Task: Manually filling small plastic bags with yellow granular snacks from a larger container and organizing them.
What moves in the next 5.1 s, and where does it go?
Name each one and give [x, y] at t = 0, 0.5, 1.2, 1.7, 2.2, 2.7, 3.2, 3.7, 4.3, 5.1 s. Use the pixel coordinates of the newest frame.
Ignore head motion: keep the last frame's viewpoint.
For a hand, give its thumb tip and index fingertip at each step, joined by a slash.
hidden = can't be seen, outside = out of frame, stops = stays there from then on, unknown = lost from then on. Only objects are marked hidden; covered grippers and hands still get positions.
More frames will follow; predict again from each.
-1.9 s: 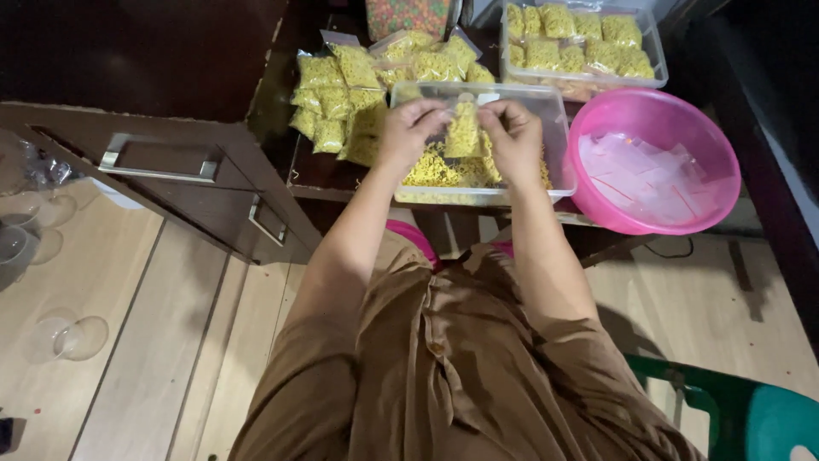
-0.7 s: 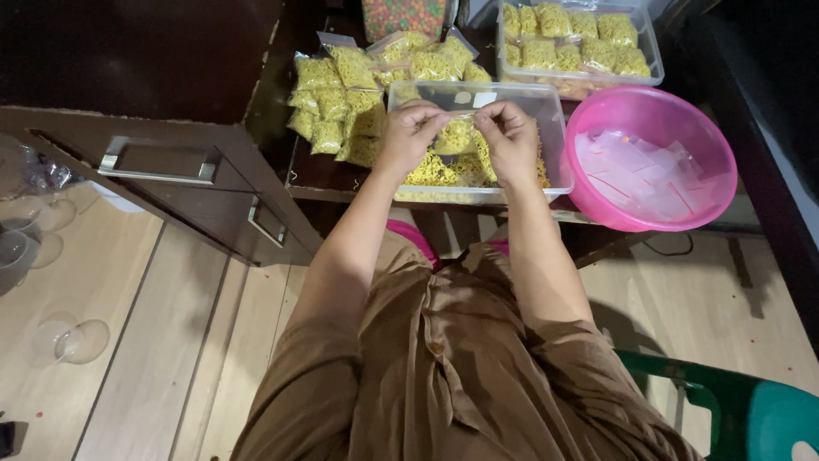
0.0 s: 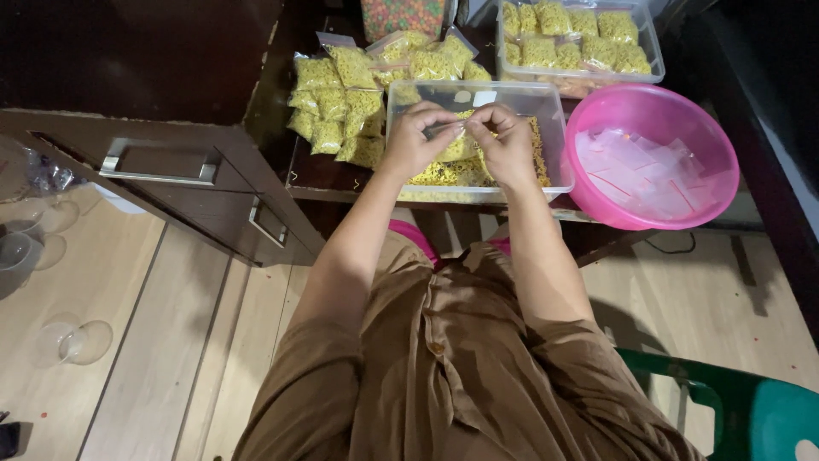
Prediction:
small zip bag of yellow snacks: [456, 141] [451, 141] [454, 144] [454, 140] [459, 134] [462, 141] [435, 82] [376, 35] [371, 46] [371, 46]
small zip bag of yellow snacks: hidden hidden hidden hidden hidden hidden hidden hidden [569, 119] [455, 120]
left hand: [458, 133]/[459, 121] [447, 128]/[451, 127] [450, 131]/[454, 130] [442, 123]/[446, 123] [440, 115]/[443, 118] [462, 138]/[461, 116] [441, 104]/[436, 90] [390, 46]/[373, 36] [455, 90]/[455, 94] [431, 107]/[433, 100]
right hand: [468, 122]/[467, 124] [460, 125]/[462, 123] [459, 125]/[460, 130] [466, 122]/[467, 122] [481, 118]/[480, 121] [469, 126]/[471, 128] [517, 124]/[516, 106] [618, 178]/[605, 173] [588, 104]/[586, 116] [481, 118]/[500, 75]

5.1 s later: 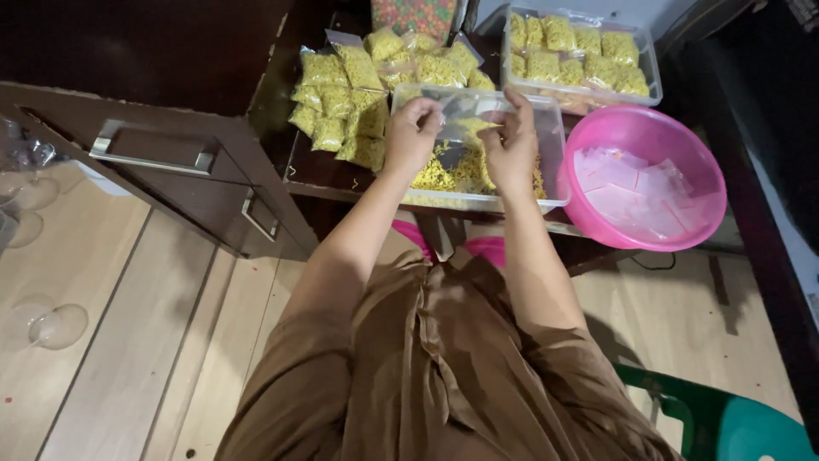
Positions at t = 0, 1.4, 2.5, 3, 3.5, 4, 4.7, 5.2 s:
small zip bag of yellow snacks: [462, 128] [437, 134] [427, 126] [430, 128] [430, 126] [434, 129] [426, 124] [424, 123]
clear plastic spoon: hidden hidden [497, 144] [443, 182] [473, 161] [455, 126] [482, 125] [453, 175]
left hand: [439, 114]/[441, 107] [459, 140]/[445, 112] [446, 141]/[435, 116] [445, 142]/[436, 118] [442, 137]/[432, 124] [448, 146]/[438, 120] [442, 131]/[430, 110] [442, 133]/[427, 113]
right hand: [488, 128]/[510, 88] [492, 143]/[494, 124] [523, 154]/[523, 157] [448, 193]/[444, 192] [490, 164]/[484, 163] [468, 122]/[491, 137] [497, 134]/[500, 137] [456, 181]/[453, 178]

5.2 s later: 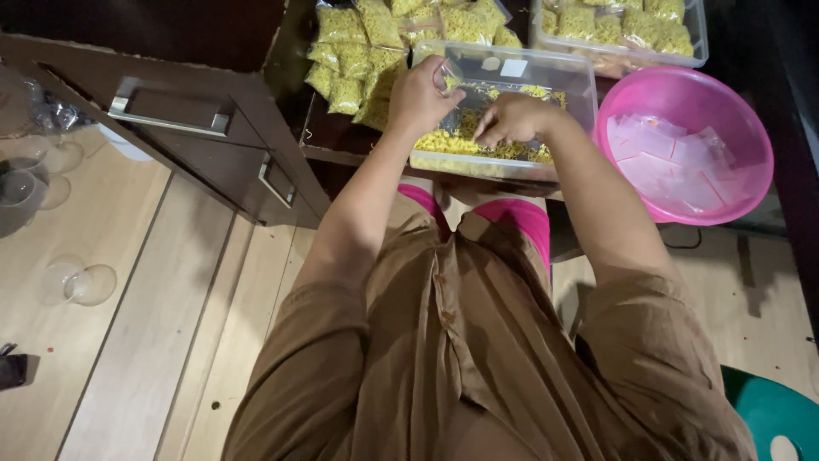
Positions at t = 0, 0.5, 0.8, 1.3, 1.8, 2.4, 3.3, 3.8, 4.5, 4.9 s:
small zip bag of yellow snacks: [447, 82] [445, 84] [449, 83] [448, 84] [447, 82] [447, 83] [444, 80] [443, 78] [435, 71] [436, 69]
clear plastic spoon: [475, 138] [488, 121] [495, 79] [502, 51] [470, 139] [492, 102] [459, 71] [474, 67] [466, 91] [484, 107]
left hand: [465, 93]/[450, 71] [460, 94]/[446, 67] [466, 99]/[451, 70] [464, 97]/[451, 78] [464, 96]/[453, 73] [454, 100]/[450, 71] [477, 93]/[452, 70] [458, 96]/[445, 55] [459, 74]/[440, 65] [459, 75]/[441, 67]
right hand: [478, 145]/[474, 141] [510, 120]/[501, 120] [519, 85]/[516, 81] [551, 37]/[532, 69] [474, 144]/[470, 145] [514, 100]/[509, 102] [481, 63]/[482, 87] [504, 60]/[483, 63] [473, 92]/[466, 92] [499, 98]/[494, 98]

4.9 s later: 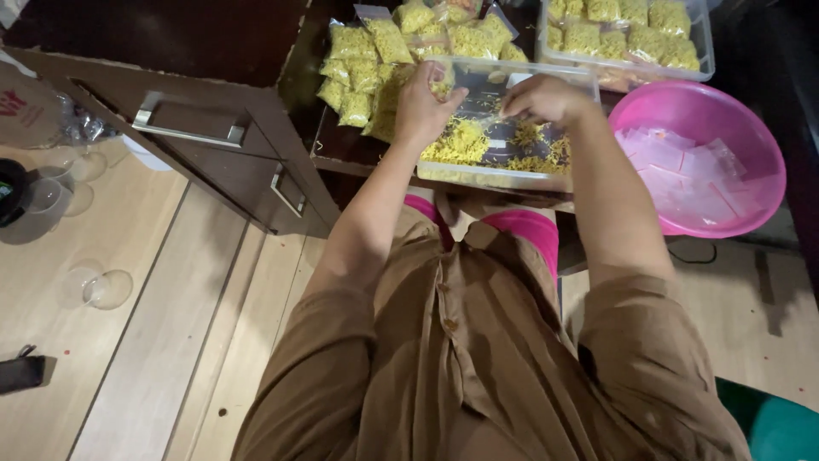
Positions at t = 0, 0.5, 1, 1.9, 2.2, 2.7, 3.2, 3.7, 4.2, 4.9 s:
small zip bag of yellow snacks: [442, 85] [451, 88] [451, 92] [450, 100] [449, 97] [452, 97] [472, 116] [489, 117] [483, 128] [488, 122]
clear plastic spoon: [489, 120] [476, 72] [463, 92] [497, 123] [488, 83] [465, 95] hidden hidden hidden hidden
left hand: [464, 90]/[446, 83] [470, 107]/[449, 78] [477, 105]/[453, 81] [470, 110]/[456, 90] [471, 111]/[455, 85] [473, 109]/[458, 83] [491, 98]/[488, 59] [476, 96]/[477, 88] [480, 108]/[483, 104] [476, 105]/[479, 103]
right hand: [503, 112]/[499, 112] [492, 67]/[488, 70] [485, 75]/[486, 107] [515, 113]/[513, 114] [520, 73]/[518, 79] [502, 83]/[480, 104] [504, 118]/[506, 96] [485, 122]/[492, 95] [503, 109]/[500, 113] [511, 107]/[508, 107]

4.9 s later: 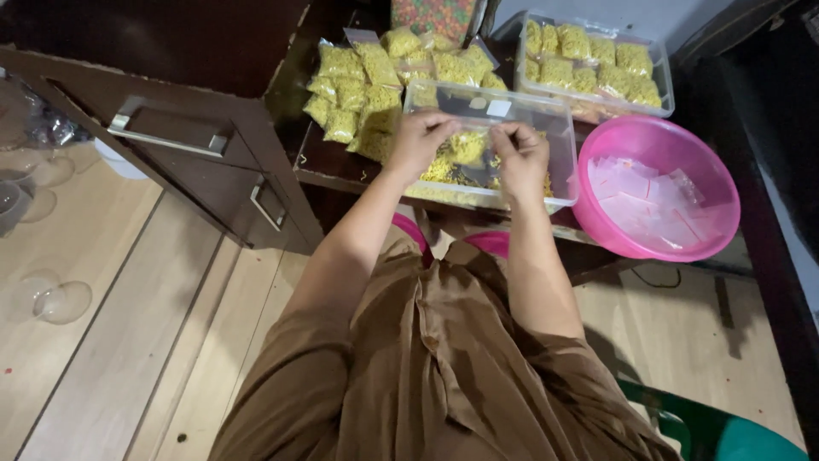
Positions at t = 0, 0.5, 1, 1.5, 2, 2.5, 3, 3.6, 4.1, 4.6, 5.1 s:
small zip bag of yellow snacks: [468, 143] [464, 156] [457, 155] [459, 161] [471, 153] [476, 155] [446, 104] [411, 50] stops
empty clear zip bag: hidden hidden hidden hidden hidden hidden hidden hidden [663, 160] [624, 121] [473, 133]
left hand: [457, 127]/[460, 125] [468, 138]/[467, 132] [460, 135]/[462, 133] [463, 146]/[464, 147] [465, 138]/[465, 136] [482, 144]/[467, 104] [462, 112]/[444, 112] [422, 54]/[390, 29] [455, 133]/[453, 115] [471, 150]/[471, 120] [461, 133]/[467, 131]
right hand: [491, 130]/[488, 131] [486, 133]/[484, 138] [462, 141]/[468, 136] [467, 147]/[470, 151] [492, 136]/[491, 141] [502, 131]/[502, 140] [519, 129]/[529, 110] [636, 191]/[639, 178] [670, 153]/[672, 150] [647, 127]/[645, 105] [509, 102]/[499, 98]

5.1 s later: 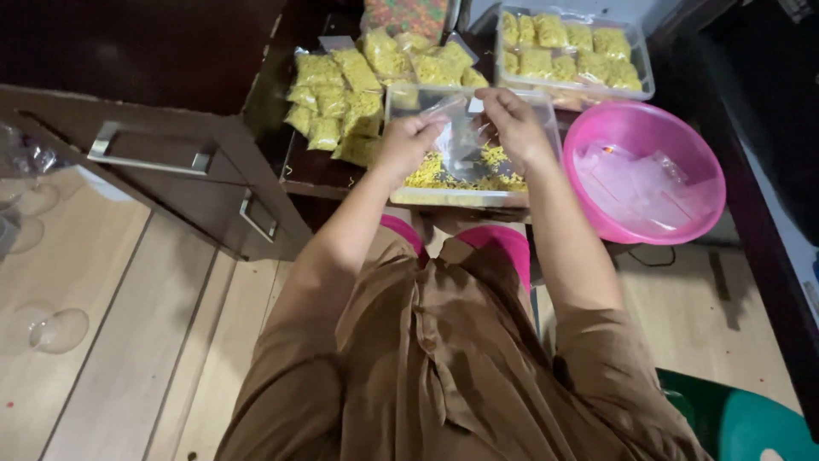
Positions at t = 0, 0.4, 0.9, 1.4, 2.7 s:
empty clear zip bag: [454, 131] [442, 146] [438, 145] [420, 105] [421, 114]
left hand: [442, 132]/[448, 129] [448, 141]/[449, 130] [444, 159]/[446, 112] [434, 119]/[430, 95] [434, 124]/[428, 102]
right hand: [488, 98]/[478, 93] [463, 128]/[466, 127] [443, 155]/[445, 154] [479, 184]/[511, 180] [468, 188]/[475, 192]

